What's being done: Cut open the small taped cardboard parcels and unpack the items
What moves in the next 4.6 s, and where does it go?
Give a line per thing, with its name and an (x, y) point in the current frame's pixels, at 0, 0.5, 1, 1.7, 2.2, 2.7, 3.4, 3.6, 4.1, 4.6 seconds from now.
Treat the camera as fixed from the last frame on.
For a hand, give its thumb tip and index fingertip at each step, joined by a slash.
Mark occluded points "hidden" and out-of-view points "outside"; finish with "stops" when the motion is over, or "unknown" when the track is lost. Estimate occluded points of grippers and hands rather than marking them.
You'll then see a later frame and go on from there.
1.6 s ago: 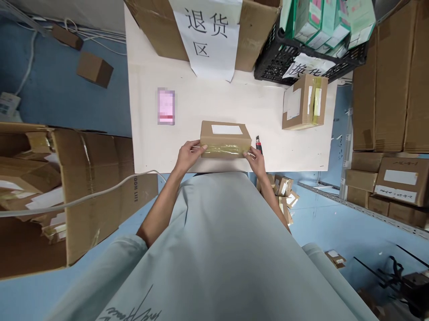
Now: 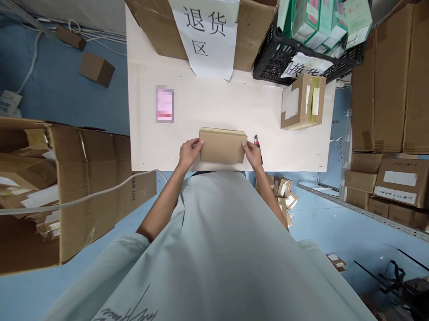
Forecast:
long narrow taped cardboard parcel: (223, 146) (227, 140) (232, 139) (211, 138) (208, 138) (224, 144) (221, 136) (225, 140) (230, 136) (230, 136)
squarish taped cardboard parcel with white labels: (304, 103) (304, 103) (304, 103) (304, 103) (304, 103) (304, 103) (304, 103) (304, 103) (304, 103) (292, 102)
left hand: (205, 141)/(202, 139) (211, 142)/(208, 137) (226, 152)/(224, 139) (188, 140)/(189, 137) (187, 140)/(179, 139) (205, 144)/(199, 150) (200, 140)/(196, 134) (213, 134)/(208, 122) (296, 131)/(295, 118) (293, 129)/(288, 121)

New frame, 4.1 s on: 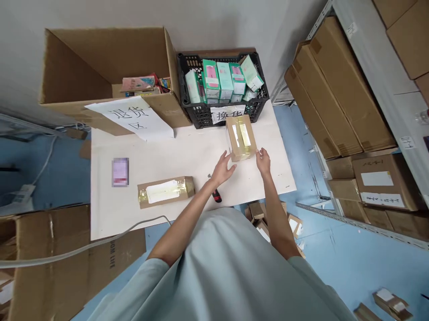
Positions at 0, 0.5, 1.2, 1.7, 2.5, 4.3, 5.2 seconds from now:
long narrow taped cardboard parcel: (166, 191) (166, 191) (169, 193) (161, 195) (168, 194) (174, 192) (183, 193)
squarish taped cardboard parcel with white labels: (241, 138) (230, 140) (223, 136) stops
red and black utility knife: (216, 193) (216, 193) (213, 189) (201, 192) (153, 199) hidden (202, 192)
left hand: (235, 167)/(233, 154) (232, 165)/(229, 158) (156, 187)/(152, 181) (143, 202)/(146, 195) (155, 200)/(159, 193) (159, 199)/(161, 192) (169, 185)/(161, 194)
right hand: (256, 150)/(258, 147) (244, 154)/(243, 149) (213, 192)/(218, 186) (205, 191)/(211, 188) (160, 198)/(172, 194) unknown

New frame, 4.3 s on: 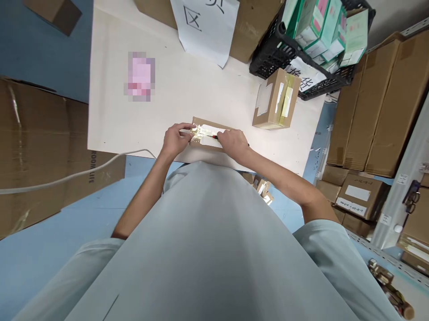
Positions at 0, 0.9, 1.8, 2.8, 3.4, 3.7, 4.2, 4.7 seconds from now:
long narrow taped cardboard parcel: (214, 136) (223, 140) (222, 139) (223, 138) (221, 139) (220, 139) (221, 139) (204, 136)
red and black utility knife: hidden (259, 147) (265, 147) (266, 144) (257, 144) (254, 143) (254, 146) (238, 140)
left hand: (193, 135)/(195, 128) (210, 125)/(199, 131) (207, 124)/(198, 131) (209, 122)/(199, 131) (208, 124)/(198, 131) (205, 125)/(197, 131) (204, 123)/(196, 130) (179, 116)/(174, 127)

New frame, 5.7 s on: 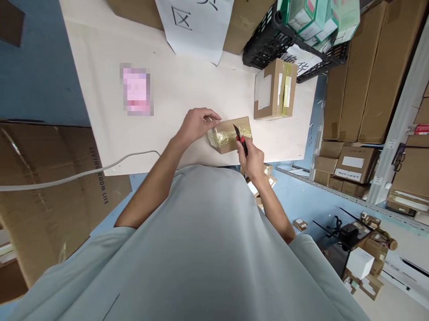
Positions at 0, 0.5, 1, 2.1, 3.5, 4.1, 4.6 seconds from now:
red and black utility knife: (241, 140) (224, 145) (222, 144) (221, 146) (258, 140) (252, 136) (252, 140)
left hand: (222, 122)/(220, 121) (222, 126)/(219, 124) (224, 128)/(220, 125) (220, 128)/(220, 125) (247, 134)/(246, 131) stops
right hand: (237, 143)/(234, 136) (218, 149)/(222, 134) (222, 146)/(223, 135) (224, 152)/(224, 147) (258, 142)/(253, 136) (255, 140)/(251, 131) (256, 148)/(254, 136)

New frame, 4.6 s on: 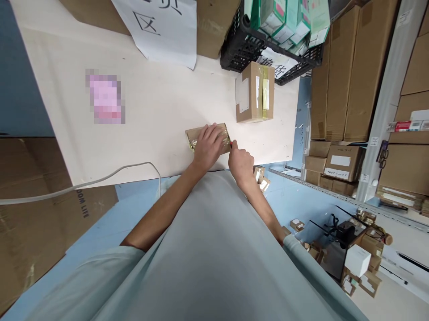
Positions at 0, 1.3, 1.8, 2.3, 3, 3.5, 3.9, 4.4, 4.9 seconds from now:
long narrow taped cardboard parcel: (208, 140) (208, 139) (195, 143) (184, 147) (218, 142) (218, 142) (218, 142) (225, 145) (219, 141)
red and black utility knife: (231, 144) (231, 146) (243, 161) (221, 146) (235, 144) (211, 145) (212, 143) (232, 147) (229, 141)
left hand: (224, 139)/(228, 136) (225, 139)/(226, 136) (202, 148)/(200, 137) (176, 156)/(165, 141) (200, 147)/(198, 138) (199, 147)/(198, 138) (199, 148)/(198, 138) (206, 150)/(206, 141) (205, 140)/(196, 138)
right hand: (234, 153)/(234, 141) (235, 156)/(233, 144) (239, 153)/(226, 151) (217, 136)/(213, 138) (235, 145)/(232, 140) (214, 146)/(210, 142) (219, 144)/(213, 142) (242, 148)/(230, 143) (237, 141)/(228, 141)

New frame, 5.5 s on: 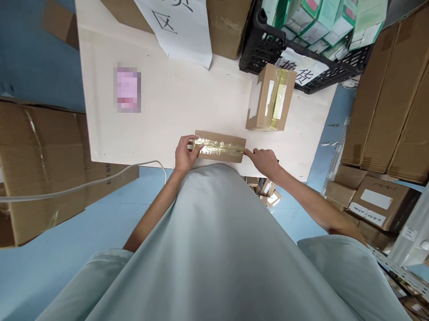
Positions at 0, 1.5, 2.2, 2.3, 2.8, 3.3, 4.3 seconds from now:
long narrow taped cardboard parcel: (220, 146) (221, 148) (198, 142) (202, 142) (202, 140) (206, 142) (208, 143)
red and black utility knife: (247, 152) (251, 156) (224, 148) (225, 147) (218, 142) (199, 154) (194, 164)
left hand: (203, 143)/(197, 139) (205, 142)/(199, 139) (172, 138)/(173, 133) (176, 138)/(178, 133) (183, 126)/(188, 120) (195, 133)/(196, 129) (196, 133)/(196, 128)
right hand: (258, 158)/(246, 151) (254, 157)/(249, 153) (220, 149)/(216, 143) (222, 148)/(219, 141) (214, 144)/(214, 134) (194, 158)/(198, 145) (189, 163)/(192, 159)

